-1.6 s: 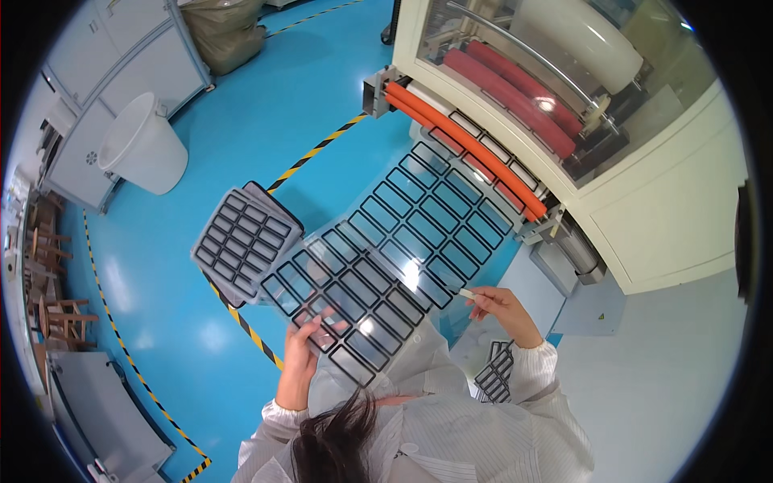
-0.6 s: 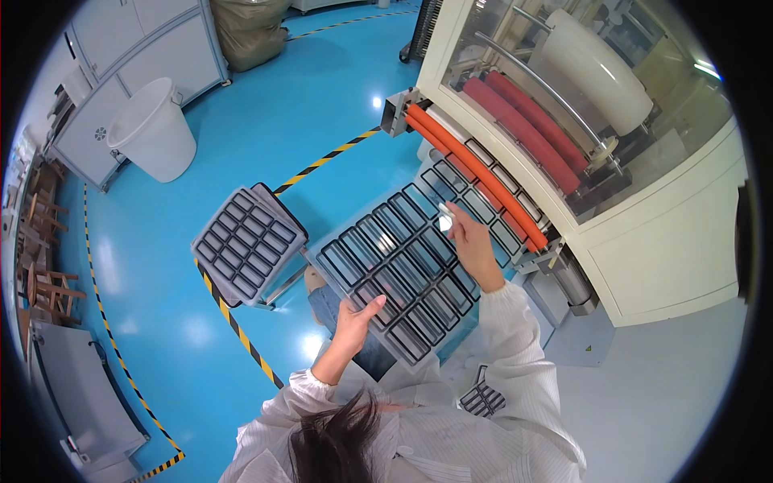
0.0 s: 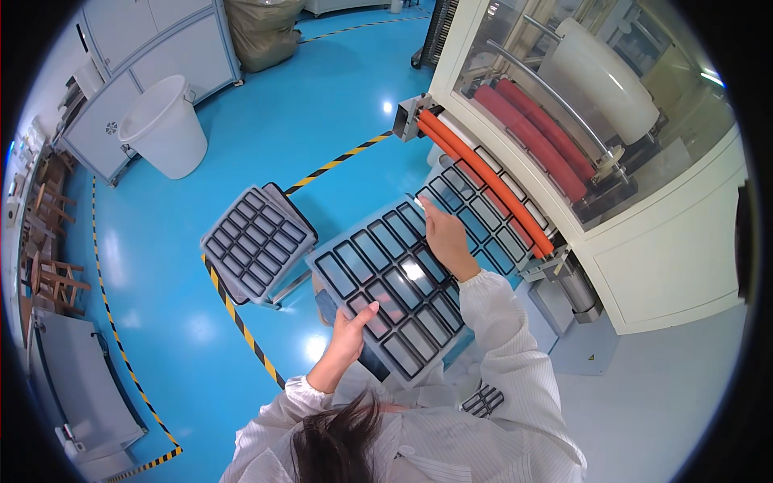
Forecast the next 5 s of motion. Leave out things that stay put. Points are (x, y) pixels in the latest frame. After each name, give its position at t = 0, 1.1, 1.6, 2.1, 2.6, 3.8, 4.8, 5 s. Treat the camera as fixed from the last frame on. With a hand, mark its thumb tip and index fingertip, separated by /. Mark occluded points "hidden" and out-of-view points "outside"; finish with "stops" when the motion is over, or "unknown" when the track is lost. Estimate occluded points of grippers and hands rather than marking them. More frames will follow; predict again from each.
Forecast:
small white craft knife: (420, 202) (491, 330) (494, 307) (491, 314) (510, 261) (417, 213) (488, 312) (485, 313)
stack of clear sheets with black frames: (393, 293) (386, 298) (375, 301) (408, 278) (430, 267) (397, 298) (383, 306) (391, 306)
left hand: (376, 306)/(373, 288) (354, 318)/(350, 303) (342, 316)/(332, 292) (374, 286)/(374, 277) (408, 282)/(402, 273) (377, 313)/(376, 298) (352, 322)/(351, 306) (361, 317)/(362, 302)
right hand: (429, 214)/(423, 198) (502, 342)/(493, 328) (505, 313)/(496, 311) (503, 320)/(493, 323) (518, 273)/(511, 262) (430, 229)/(421, 212) (498, 316)/(488, 319) (494, 319)/(483, 322)

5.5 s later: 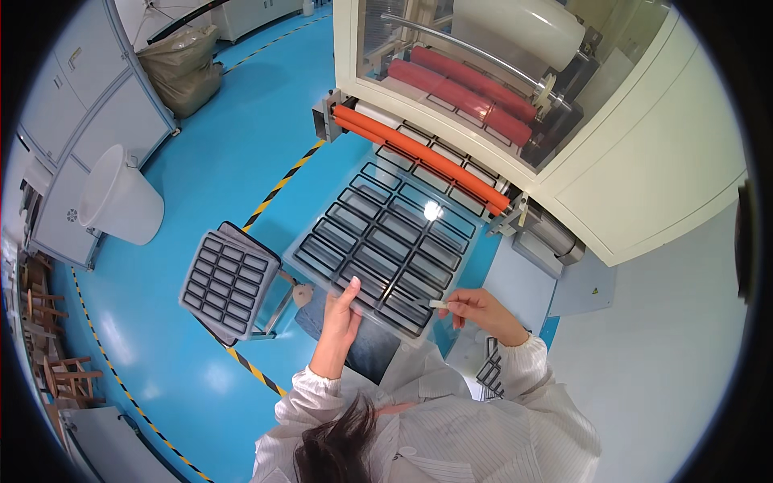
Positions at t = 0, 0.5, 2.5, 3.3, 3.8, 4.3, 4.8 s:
small white craft knife: (437, 304) (411, 203) (457, 303) (435, 301) (445, 238) (360, 194) (343, 204)
stack of clear sheets with black frames: (380, 260) (374, 263) (334, 316) (355, 294) (367, 270) (352, 284) (345, 297)
left hand: (355, 278)/(356, 269) (357, 292)/(355, 279) (318, 344)/(316, 325) (340, 315)/(343, 302) (350, 298)/(348, 284) (342, 315)/(340, 298) (332, 329)/(327, 310)
right hand: (451, 304)/(444, 312) (421, 212)/(419, 203) (472, 304)/(465, 303) (448, 299)/(440, 301) (450, 245)/(448, 241) (370, 203)/(362, 192) (357, 216)/(347, 203)

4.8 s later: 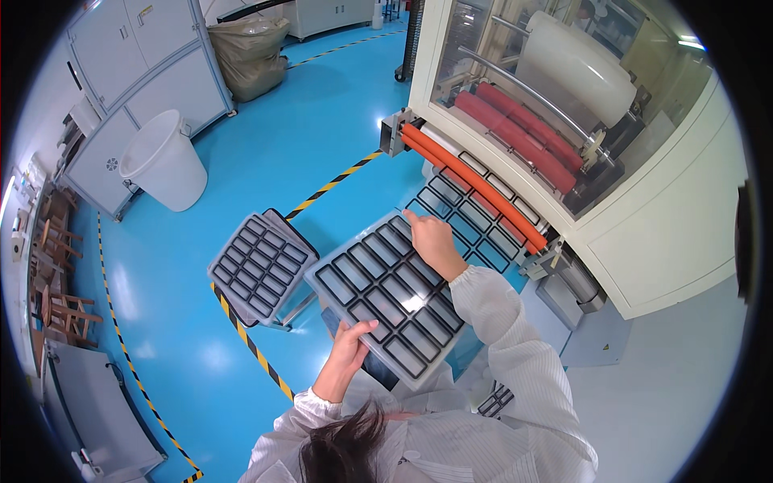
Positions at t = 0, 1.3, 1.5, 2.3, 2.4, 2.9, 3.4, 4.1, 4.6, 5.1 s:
small white craft knife: (405, 213) (479, 322) (469, 317) (456, 328) (452, 332) (454, 224) (414, 213) (395, 227) (382, 238) (465, 337)
stack of clear sheets with black frames: (391, 297) (283, 261) (263, 256) (262, 267) stops
stack of clear sheets with black frames: (473, 225) (473, 225) (473, 225) (473, 225) (436, 262) (409, 279) (393, 289) (374, 312) (364, 326) (352, 335)
left hand: (374, 323)/(371, 305) (267, 278)/(267, 278) (245, 271)/(244, 270) (336, 290)/(348, 272) (370, 291)/(380, 271) (385, 302)/(384, 279) (375, 315)/(374, 289) (358, 329)/(357, 304) (346, 341)/(345, 314) (336, 348)/(337, 323)
right hand: (415, 226)/(408, 212) (489, 325)/(481, 324) (479, 320)/(471, 319) (470, 331)/(462, 339) (468, 335)/(460, 342) (464, 238)/(454, 220) (422, 224)/(417, 210) (403, 240)/(397, 224) (394, 252)/(385, 236) (473, 345)/(471, 342)

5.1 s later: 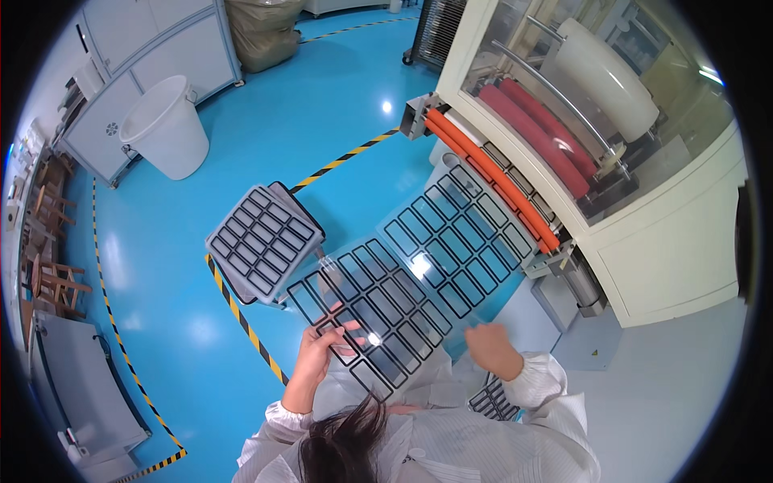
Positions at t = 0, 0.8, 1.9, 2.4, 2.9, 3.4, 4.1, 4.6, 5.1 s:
small white craft knife: (467, 328) (481, 221) (418, 196) (429, 235) (495, 337) (489, 327) (491, 237) (445, 189) (427, 195)
stack of clear sheets with black frames: (368, 318) (437, 263) (411, 283) (400, 296) (404, 286) (444, 261) (442, 262) (434, 265) (420, 277)
left hand: (340, 330)/(342, 304) (411, 277)/(418, 272) (387, 300)/(391, 288) (374, 312)/(378, 300) (361, 302)/(362, 286) (402, 287)/(401, 272) (407, 283)/(410, 276) (404, 285)/(407, 275) (392, 294)/(395, 283)
right hand: (475, 337)/(473, 334) (483, 230)/(478, 214) (424, 206)/(419, 194) (441, 244)/(434, 234) (505, 345)/(497, 333) (495, 337)/(488, 321) (494, 249)/(491, 233) (451, 199)/(446, 186) (434, 205)/(429, 193)

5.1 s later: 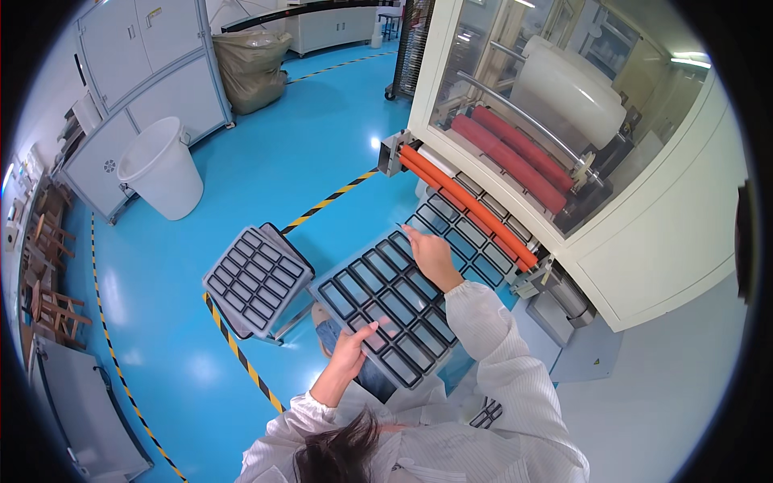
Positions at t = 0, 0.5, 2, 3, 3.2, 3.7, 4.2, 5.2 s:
small white craft knife: (403, 228) (398, 247) (482, 320) (430, 228) (412, 227) (400, 237) (389, 246) (462, 369)
stack of clear sheets with black frames: (390, 308) (378, 323) (414, 317) (400, 302) (393, 305) (383, 318) (372, 327) (355, 346)
left hand: (374, 324)/(377, 314) (363, 337)/(365, 325) (397, 331)/(402, 323) (384, 322)/(385, 313) (380, 326)/(381, 316) (370, 336)/(372, 324) (358, 344)/(360, 332) (334, 360)/(340, 347)
right hand: (411, 237)/(405, 226) (408, 256)/(402, 246) (489, 323)/(484, 316) (435, 235)/(430, 224) (420, 233)/(414, 223) (406, 243)/(400, 232) (397, 257)/(390, 245) (469, 364)/(467, 360)

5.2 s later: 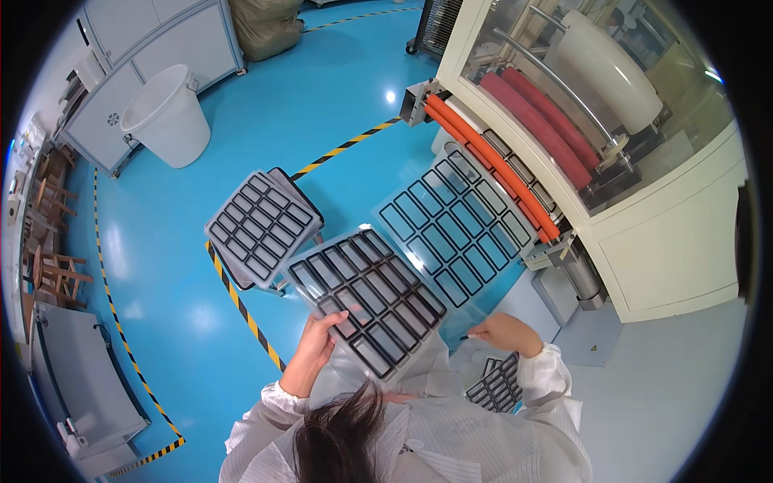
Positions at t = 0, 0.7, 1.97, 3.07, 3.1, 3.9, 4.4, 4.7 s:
small white craft knife: (471, 336) (379, 240) (314, 215) (389, 211) (388, 211) (445, 324) (475, 290) (469, 296)
stack of clear sheets with black frames: (365, 302) (420, 301) (369, 307) (364, 298) (363, 298) (346, 315) (280, 246) (257, 221)
left hand: (342, 315)/(348, 302) (407, 303)/(413, 291) (364, 307)/(368, 297) (343, 322)/(340, 303) (342, 322)/(338, 304) (311, 338)/(311, 319) (256, 261)/(258, 256) (238, 232)/(238, 233)
right hand: (479, 331)/(477, 326) (394, 242)/(388, 233) (319, 214)/(315, 208) (396, 220)/(392, 207) (394, 221)/(390, 208) (454, 332)/(452, 325) (478, 297)/(473, 294) (475, 301)/(471, 297)

